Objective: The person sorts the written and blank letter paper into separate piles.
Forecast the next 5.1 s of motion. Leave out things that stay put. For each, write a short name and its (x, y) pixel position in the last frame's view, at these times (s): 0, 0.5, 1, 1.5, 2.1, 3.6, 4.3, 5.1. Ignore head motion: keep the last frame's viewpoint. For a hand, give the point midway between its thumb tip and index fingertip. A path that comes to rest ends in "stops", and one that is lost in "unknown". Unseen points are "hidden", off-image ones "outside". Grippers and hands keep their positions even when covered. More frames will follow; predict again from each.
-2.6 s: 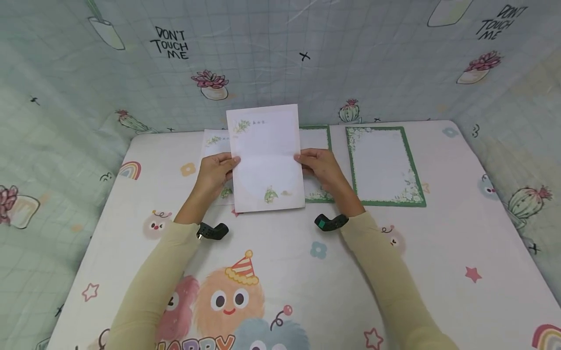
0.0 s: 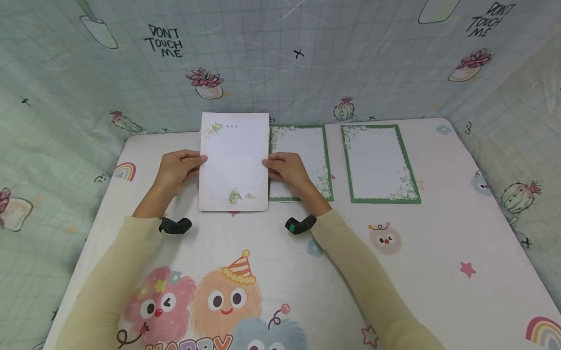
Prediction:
white letter paper with small plant motifs: (234, 161) (225, 163) (222, 164) (221, 165) (219, 164) (224, 163) stops
left hand: (202, 156) (194, 159) (191, 160) (190, 162) (188, 161) (193, 160) stops
right hand: (261, 160) (255, 160) (251, 160) (248, 160) (248, 162) (250, 160) stops

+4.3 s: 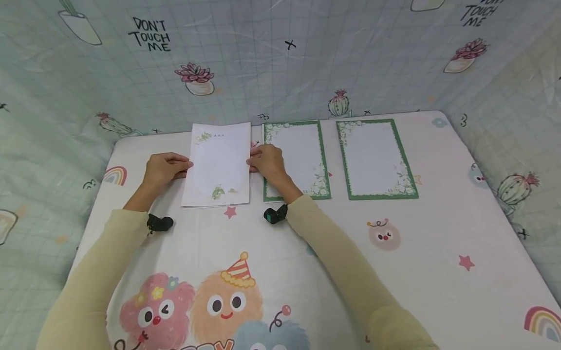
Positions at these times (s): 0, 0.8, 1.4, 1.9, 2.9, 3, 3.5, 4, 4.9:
left hand: (187, 162) (186, 164) (181, 157) (198, 159) (258, 155) (260, 155) (262, 154) (262, 152) (265, 158)
right hand: (247, 158) (245, 157) (250, 147) (280, 142) (328, 154) (328, 154) (324, 155) stops

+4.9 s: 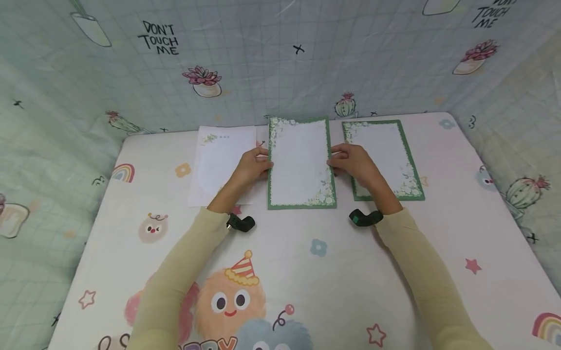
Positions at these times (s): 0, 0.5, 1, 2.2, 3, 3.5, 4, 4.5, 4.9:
green-bordered letter paper: (301, 163) (303, 158) (304, 159) (302, 161) (307, 158) (308, 154) (311, 154) (316, 152) (321, 152)
left hand: (271, 158) (273, 155) (276, 159) (274, 158) (277, 158) (278, 157) (281, 154) (285, 150) (289, 150)
right hand: (327, 155) (331, 158) (330, 158) (328, 163) (340, 158) (335, 155) (339, 150) (344, 152) (348, 151)

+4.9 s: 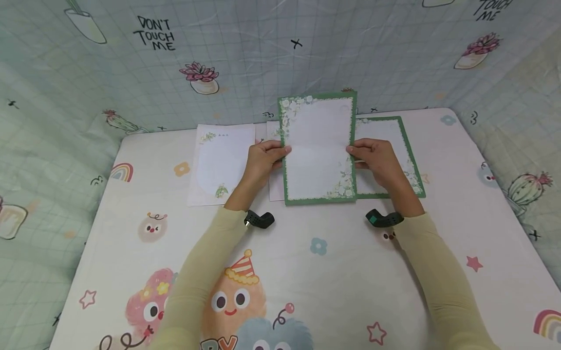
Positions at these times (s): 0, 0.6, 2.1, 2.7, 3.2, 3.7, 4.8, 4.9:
green-bordered letter paper: (319, 149) (325, 147) (343, 148) (354, 150) (361, 149) (370, 149) (384, 149) (384, 148)
left hand: (287, 147) (293, 145) (312, 147) (322, 149) (328, 148) (334, 147) (348, 148) (348, 147)
right hand: (347, 148) (354, 147) (373, 147) (386, 148) (394, 147) (403, 146) (416, 145) (416, 145)

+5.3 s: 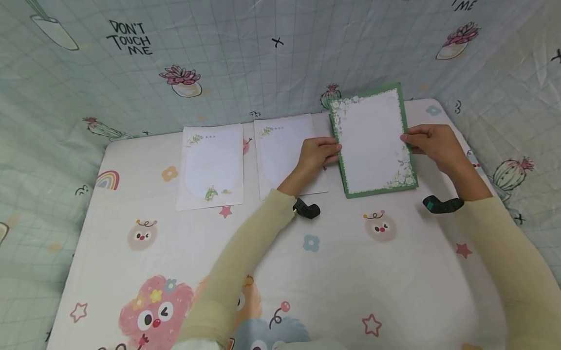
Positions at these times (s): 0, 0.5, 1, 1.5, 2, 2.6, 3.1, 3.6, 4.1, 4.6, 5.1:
left hand: (338, 143) (338, 141) (340, 141) (340, 140) (337, 143) (337, 144) (337, 143) (334, 142) (302, 140) (268, 145) (243, 151)
right hand: (402, 136) (402, 136) (400, 135) (401, 138) (399, 138) (399, 138) (399, 139) (399, 139) (396, 141) (366, 145) (348, 154)

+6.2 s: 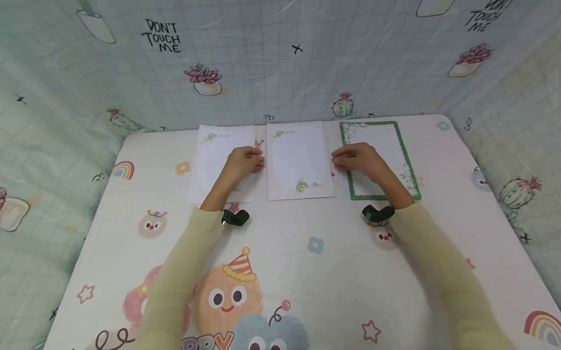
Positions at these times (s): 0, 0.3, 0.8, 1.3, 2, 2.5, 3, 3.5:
white letter paper with small plant motifs: (299, 159) (299, 159) (300, 158) (298, 157) (300, 153) (299, 151) stops
right hand: (334, 157) (330, 156) (328, 155) (323, 149) stops

